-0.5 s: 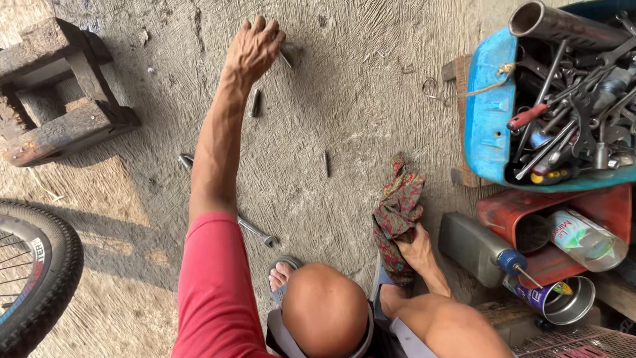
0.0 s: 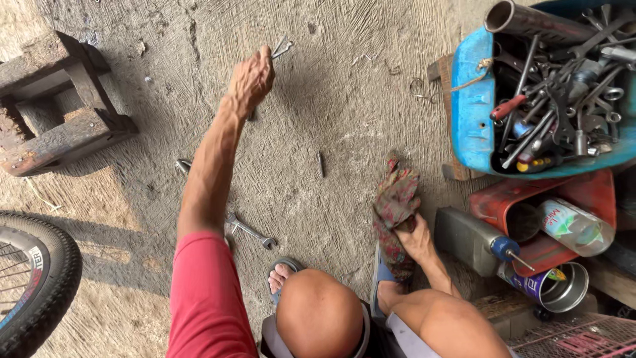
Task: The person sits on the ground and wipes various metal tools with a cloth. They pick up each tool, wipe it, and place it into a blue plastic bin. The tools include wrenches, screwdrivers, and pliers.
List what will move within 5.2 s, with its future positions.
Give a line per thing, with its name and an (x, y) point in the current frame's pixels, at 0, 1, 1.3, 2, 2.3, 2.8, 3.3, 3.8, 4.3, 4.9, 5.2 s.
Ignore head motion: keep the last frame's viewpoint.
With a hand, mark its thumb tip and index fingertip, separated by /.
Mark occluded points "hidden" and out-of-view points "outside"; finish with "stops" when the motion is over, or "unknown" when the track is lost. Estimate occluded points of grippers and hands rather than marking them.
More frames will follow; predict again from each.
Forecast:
red and gray patterned cloth: (396, 211) (371, 170) (371, 158) (402, 210) (408, 216) (363, 166) (397, 186) (389, 206) (392, 202) (356, 175) (373, 170)
slender silver metal tool: (280, 50) (356, 196) (357, 194) (360, 192) (355, 195) (348, 197) (400, 174) hidden hidden hidden hidden
short dark metal bit: (321, 164) (321, 164) (321, 164) (321, 164) (321, 164) (321, 164) (321, 164) (321, 164) (325, 173) (343, 175) (356, 176)
left hand: (265, 57)/(267, 58) (354, 207)/(359, 200) (358, 209)/(362, 198) (343, 176)/(348, 181) (338, 196)/(340, 186) (346, 216)/(347, 214) (386, 197)/(384, 186) (332, 113)/(337, 108) (338, 177)/(332, 178) (357, 209)/(357, 192) (354, 200)/(358, 200)
right hand: (393, 224)/(402, 207) (396, 193)/(368, 161) (386, 159)/(373, 156) (419, 216)/(412, 205) (423, 219)/(423, 206) (381, 157)/(375, 147) (404, 179)/(396, 167) (395, 222)/(393, 202) (401, 204)/(400, 183) (370, 179)/(358, 171) (368, 179)/(361, 164)

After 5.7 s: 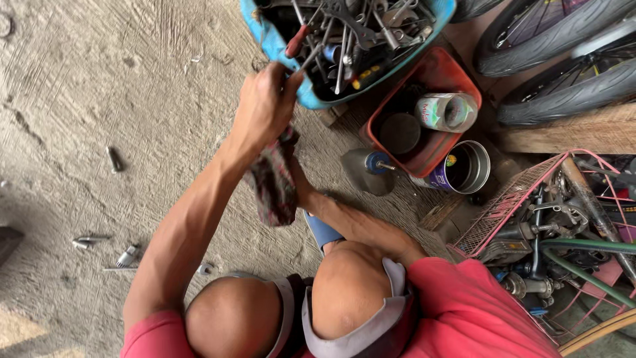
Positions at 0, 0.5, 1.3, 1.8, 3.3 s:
red and gray patterned cloth: (275, 179) (266, 194) (269, 194) (279, 205) (201, 188)
silver locking pliers: (152, 327) (152, 327) (138, 325) (116, 340) (116, 340)
left hand: (299, 77)/(286, 74) (165, 250)/(158, 232) (172, 323)/(156, 326) (126, 258)/(118, 247) (189, 218)/(175, 197)
right hand: (273, 183)/(264, 161) (271, 201)/(257, 176) (287, 205)/(271, 183) (295, 214)/(282, 190) (181, 188)/(182, 176)

